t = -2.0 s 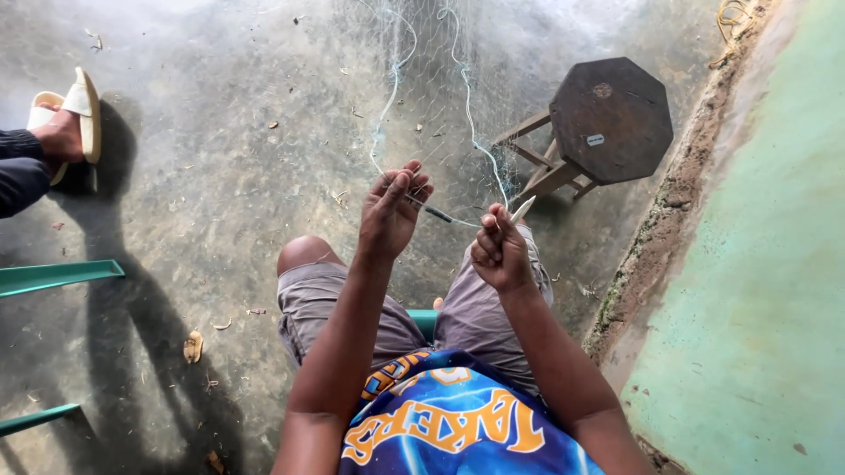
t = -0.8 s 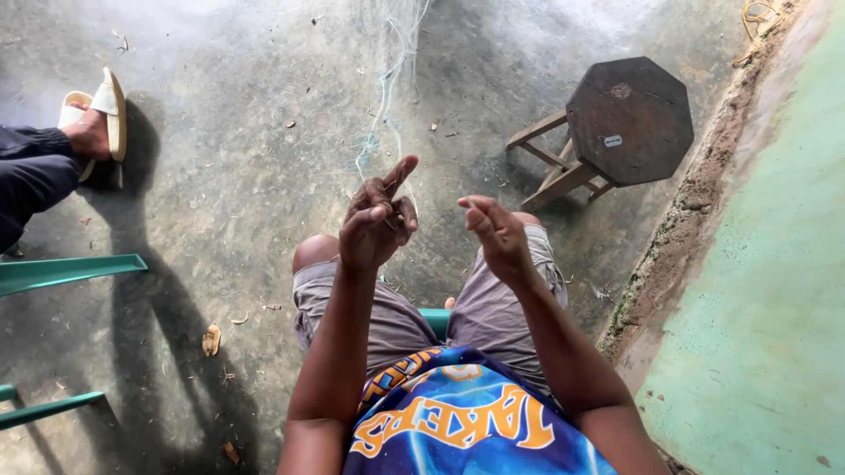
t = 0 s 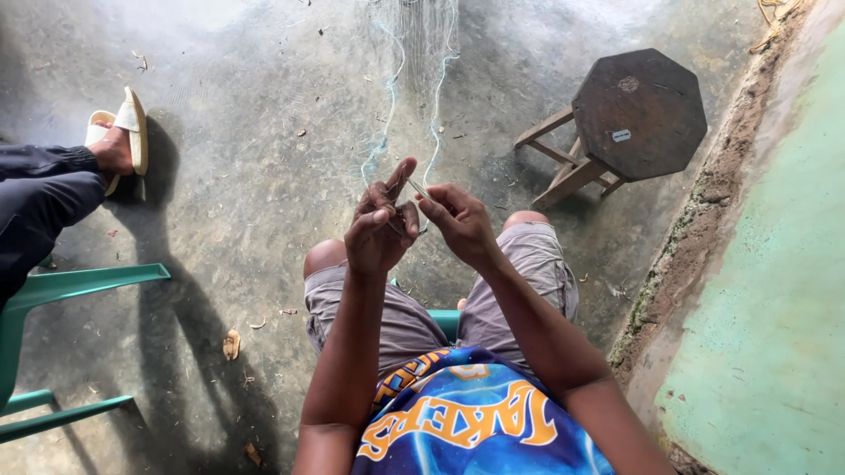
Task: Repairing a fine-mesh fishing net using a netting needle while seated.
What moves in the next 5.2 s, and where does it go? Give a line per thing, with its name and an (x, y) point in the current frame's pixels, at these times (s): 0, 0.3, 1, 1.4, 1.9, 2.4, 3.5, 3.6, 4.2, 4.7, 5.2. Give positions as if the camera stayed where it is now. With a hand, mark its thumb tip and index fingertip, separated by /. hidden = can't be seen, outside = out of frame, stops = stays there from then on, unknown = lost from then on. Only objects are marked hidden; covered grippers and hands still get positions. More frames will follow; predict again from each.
white netting needle: (424, 193) (420, 188) (524, 129) (493, 201) (422, 280) (440, 193) (521, 154) (510, 177) (498, 155) (458, 266) (444, 287)
fine-mesh fishing net with blue edge cord: (416, 99) (412, 95) (403, 92) (380, 96) (404, 103) (405, 100) (406, 98) (402, 102) (392, 108) (392, 124) (383, 141)
left hand: (387, 214)/(387, 212) (383, 215)/(385, 214) (368, 204)/(372, 204) (379, 199)/(363, 196) (404, 207)/(379, 202) (410, 200)/(382, 200) (410, 197)/(386, 201) (409, 197)/(383, 202) (385, 193)/(374, 197) (357, 197)/(372, 210) (350, 212)/(372, 224)
right hand: (421, 199)/(421, 194) (414, 194)/(411, 189) (528, 131)/(511, 115) (481, 220)/(483, 210) (413, 284)/(403, 265) (441, 197)/(438, 187) (526, 156)/(504, 137) (488, 189)/(480, 166) (478, 168)/(476, 169) (445, 265)/(436, 258) (437, 287)/(425, 278)

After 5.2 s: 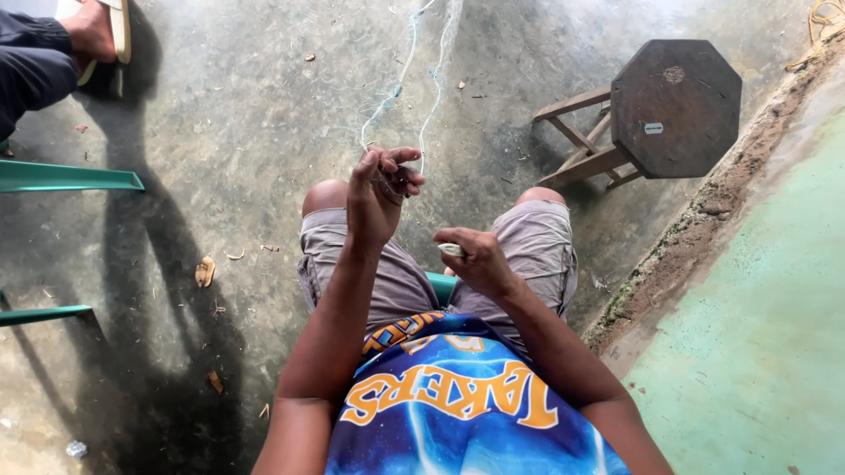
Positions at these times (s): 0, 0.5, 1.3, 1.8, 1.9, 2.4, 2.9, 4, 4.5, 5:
white netting needle: (452, 249) (441, 263) (484, 247) (508, 241) (511, 240) (331, 117) (454, 102) (512, 140) (492, 138) (488, 134)
fine-mesh fishing net with blue edge cord: (421, 77) (404, 87) (403, 71) (406, 56) (403, 53) outside (432, 36) (486, 35) (472, 36) (465, 36)
left hand: (369, 151)/(390, 169) (364, 164)/(388, 181) (407, 148)/(386, 146) (418, 136)/(387, 135) (418, 134)/(387, 134) (428, 144)/(394, 145) (435, 135)/(404, 134) (497, 139)/(466, 138) (483, 141)/(452, 140) (477, 146)/(447, 146)
right hand: (443, 248)/(434, 237) (433, 262)/(424, 251) (469, 235)/(461, 232) (482, 221)/(476, 221) (484, 222)/(480, 220) (337, 85)/(361, 87) (464, 115)/(455, 95) (511, 146)/(511, 128) (491, 146)/(496, 134) (471, 134)/(481, 114)

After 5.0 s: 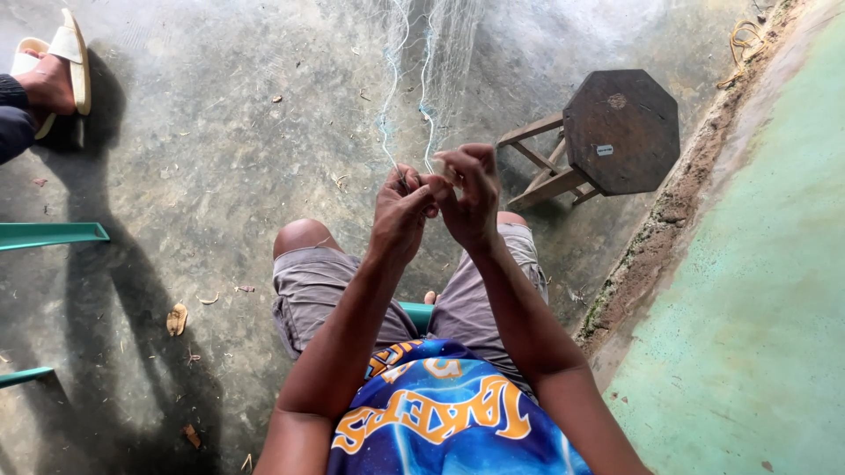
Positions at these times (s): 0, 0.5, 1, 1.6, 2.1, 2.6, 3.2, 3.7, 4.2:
white netting needle: (448, 174) (499, 189) (459, 177) (478, 178) (472, 181) (544, 226) (483, 258) (460, 319) (447, 341)
fine-mesh fishing net with blue edge cord: (420, 84) (411, 86) (409, 86) (438, 87) (436, 82) (422, 88) (419, 90) (411, 106) (403, 111)
left hand: (440, 183)/(412, 184) (427, 175)/(398, 177) (439, 175)/(407, 176) (472, 184)/(440, 182) (471, 190)/(442, 186) (455, 183)/(424, 181) (442, 184)/(409, 182) (423, 202)/(397, 195) (419, 191)/(388, 194)
right hand: (432, 176)/(440, 156) (494, 199)/(489, 178) (459, 189)/(458, 175) (481, 187)/(476, 169) (475, 193)/(477, 156) (565, 235)/(536, 214) (459, 264)/(449, 260) (439, 315)/(430, 318) (426, 334)/(418, 339)

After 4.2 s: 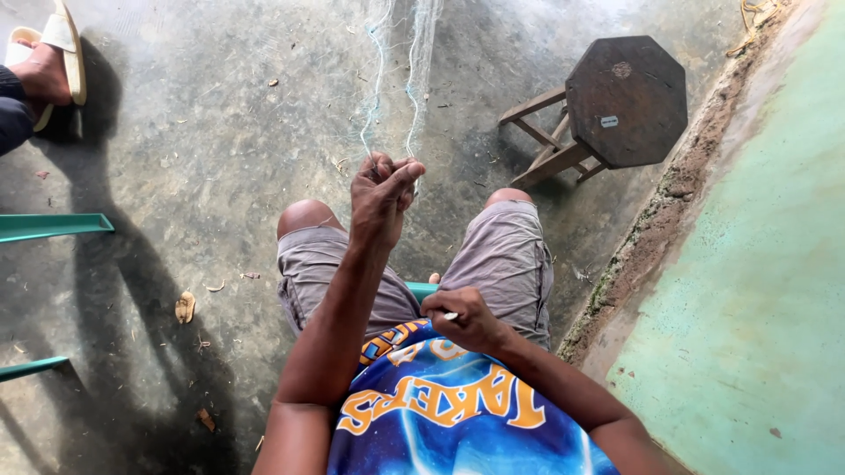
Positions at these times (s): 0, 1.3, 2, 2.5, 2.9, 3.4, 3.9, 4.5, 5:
white netting needle: (452, 317) (510, 203) (504, 210) (510, 182) (462, 170) (400, 151) (397, 177) (443, 218) (472, 139)
fine-mesh fishing net with blue edge cord: (399, 82) (422, 87) (428, 95) (412, 82) (380, 76) (369, 65) (374, 61) (381, 64) (366, 76)
left hand: (418, 165)/(387, 169) (396, 167)/(393, 161) (409, 176)/(410, 173) (387, 179)/(392, 173) (382, 179)/(367, 178) (377, 178)/(360, 181) (384, 177)/(367, 179) (371, 186)/(362, 183) (354, 190)/(343, 188)
right hand: (430, 310)/(422, 316) (488, 195)/(478, 194) (484, 202)/(474, 202) (490, 181)/(485, 170) (460, 170)/(468, 145) (389, 150)/(411, 133) (397, 174)/(405, 162) (422, 228)/(405, 206) (488, 130)/(477, 139)

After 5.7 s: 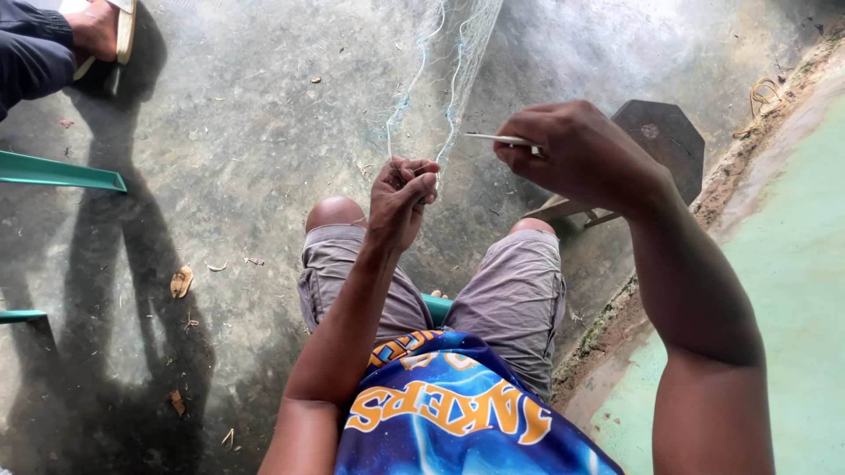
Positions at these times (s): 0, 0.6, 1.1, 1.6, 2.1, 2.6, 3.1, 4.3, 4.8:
white netting needle: (508, 140) (444, 88) (424, 80) (382, 139) (511, 164) (532, 169) (528, 180) (508, 288) (505, 288)
fine-mesh fishing net with blue edge cord: (440, 79) (432, 65) (431, 52) (471, 32) (475, 73) (505, 77) (512, 75) (500, 95) (468, 113)
left hand: (433, 177)/(409, 173) (438, 167)/(410, 173) (438, 165)/(426, 166) (451, 166)/(424, 177) (485, 169)/(455, 172) (513, 181)/(484, 179) (516, 189)/(491, 184) (501, 197)/(471, 193) (440, 203)/(424, 205)
right hand: (500, 151)/(508, 158) (460, 87)/(479, 100) (452, 79)/(467, 97) (398, 128)/(402, 122) (514, 177)/(519, 154) (530, 181)/(533, 164) (509, 209)/(540, 161) (486, 280)/(476, 277) (485, 282)/(475, 279)

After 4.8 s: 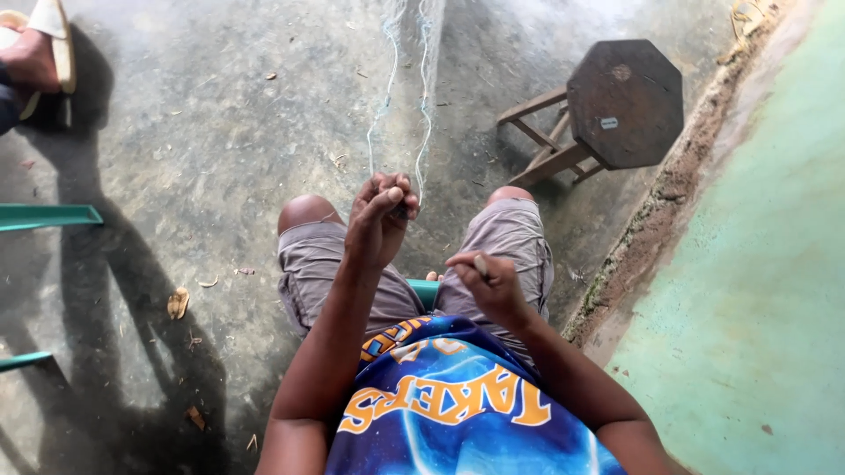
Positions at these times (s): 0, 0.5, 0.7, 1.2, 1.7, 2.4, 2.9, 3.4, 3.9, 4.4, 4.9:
white netting needle: (481, 267) (497, 242) (482, 258) (380, 266) (429, 150) (405, 165) (407, 202) (484, 173) (479, 153) (436, 152) (423, 159)
fine-mesh fishing net with blue edge cord: (411, 90) (384, 71) (391, 62) (417, 63) (396, 63) (405, 51) (413, 55) (413, 50) (418, 52) (412, 54) (406, 53)
left hand: (399, 190)/(383, 194) (379, 178)/(370, 175) (384, 179)/(378, 177) (400, 184)/(389, 188) (372, 177)/(371, 173) (376, 177)/(376, 174) (393, 166)/(391, 165) (399, 162)/(397, 161) (385, 160)/(386, 156) stops
right hand: (459, 263)/(448, 262) (468, 241)/(458, 240) (452, 256)/(444, 245) (376, 273)/(364, 238) (435, 159)/(430, 143) (416, 177)/(418, 161) (405, 199)/(399, 183) (459, 171)/(458, 161) (486, 167)/(465, 157) (444, 152)/(437, 147) (431, 155)/(423, 161)

